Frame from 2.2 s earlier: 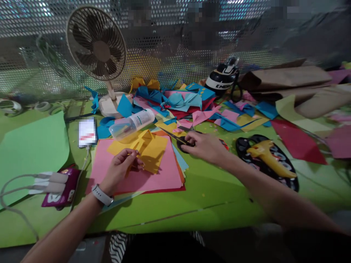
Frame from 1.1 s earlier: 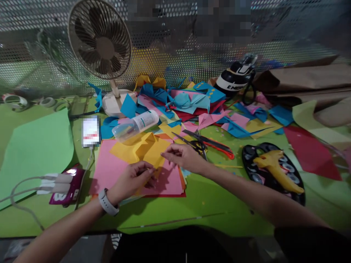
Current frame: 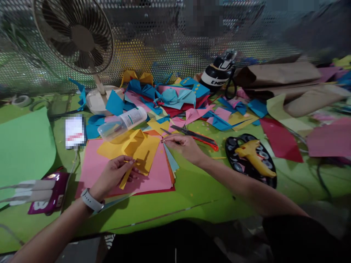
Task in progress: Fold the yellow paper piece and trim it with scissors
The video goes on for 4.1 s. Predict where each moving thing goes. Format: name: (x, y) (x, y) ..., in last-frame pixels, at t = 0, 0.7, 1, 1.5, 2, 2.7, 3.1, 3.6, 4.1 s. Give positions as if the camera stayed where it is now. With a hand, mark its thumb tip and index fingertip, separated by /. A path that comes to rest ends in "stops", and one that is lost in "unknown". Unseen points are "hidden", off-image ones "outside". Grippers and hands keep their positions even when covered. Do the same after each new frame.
black-handled scissors: (171, 134) (171, 134) (175, 142) (178, 141) (156, 168) (157, 168) (180, 137) (155, 170) (155, 171)
narrow folded yellow paper strip: (127, 177) (123, 179) (125, 171) (125, 169) (125, 166) (124, 166) (128, 163) (131, 159) (134, 160)
left hand: (137, 161)/(134, 163) (133, 163)/(131, 164) (133, 160)/(131, 163) (132, 160)/(131, 159) (131, 159)/(132, 156) (131, 154)/(132, 149) (133, 158)/(135, 153) (134, 159)/(135, 153) (136, 163)/(138, 158)
right hand: (165, 143)/(161, 145) (191, 140)/(190, 138) (186, 146)/(187, 142) (182, 148)/(182, 144) (158, 175)/(164, 172) (155, 175)/(164, 171) (175, 142)/(175, 151) (156, 179)/(165, 174) (155, 181)/(165, 174)

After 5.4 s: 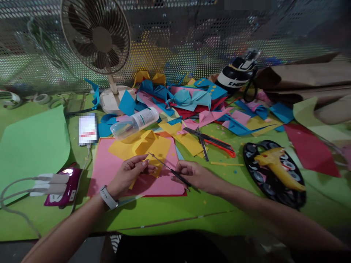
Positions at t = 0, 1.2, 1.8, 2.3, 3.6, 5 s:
left hand: (147, 163)/(149, 157) (146, 166)/(148, 163) (148, 167)/(149, 163) (148, 166)/(150, 164) (148, 167)/(150, 165) (143, 164)/(145, 162)
right hand: (169, 179)/(179, 176) (172, 194)/(181, 183) (170, 194)/(179, 184) (170, 193)/(179, 184) (171, 194)/(180, 185) (173, 195)/(181, 185)

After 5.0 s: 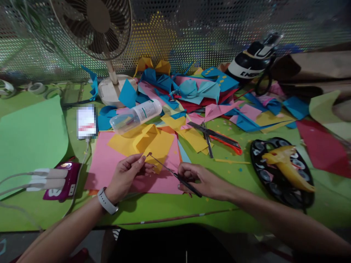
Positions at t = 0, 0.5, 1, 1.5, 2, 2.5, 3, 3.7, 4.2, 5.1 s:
left hand: (144, 160)/(146, 158) (145, 161)/(148, 158) (147, 162)/(150, 159) (149, 163)/(151, 162) (149, 163)/(153, 161) (148, 163)/(151, 161) (147, 161)/(149, 160) (143, 157)/(147, 157) (147, 162)/(150, 161) (147, 162)/(152, 160)

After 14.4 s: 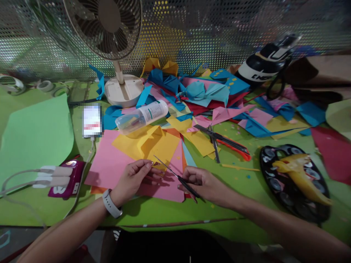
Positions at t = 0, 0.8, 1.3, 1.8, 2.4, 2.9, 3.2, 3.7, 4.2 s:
black-handled scissors: (178, 177) (178, 182) (176, 180) (194, 152) (208, 142) (208, 145) (208, 144) (197, 134) (197, 134)
narrow folded yellow paper strip: (152, 163) (153, 164) (153, 163) (150, 161) (145, 152) (138, 144) (136, 144) (144, 123) (141, 130)
left hand: (154, 164)/(155, 168) (154, 165)/(158, 167) (154, 165)/(158, 168) (153, 162)/(153, 166) (145, 160)/(149, 153) (145, 148)/(139, 140) (139, 143)/(137, 143) (134, 141)/(136, 135) (131, 141)/(131, 133)
right hand: (177, 191)/(187, 185) (176, 196)/(187, 189) (176, 196)/(186, 189) (196, 163)/(203, 162) (212, 149)/(218, 149) (213, 140)/(212, 142) (210, 139)/(210, 138) (194, 149)/(194, 149) (213, 118)/(211, 121)

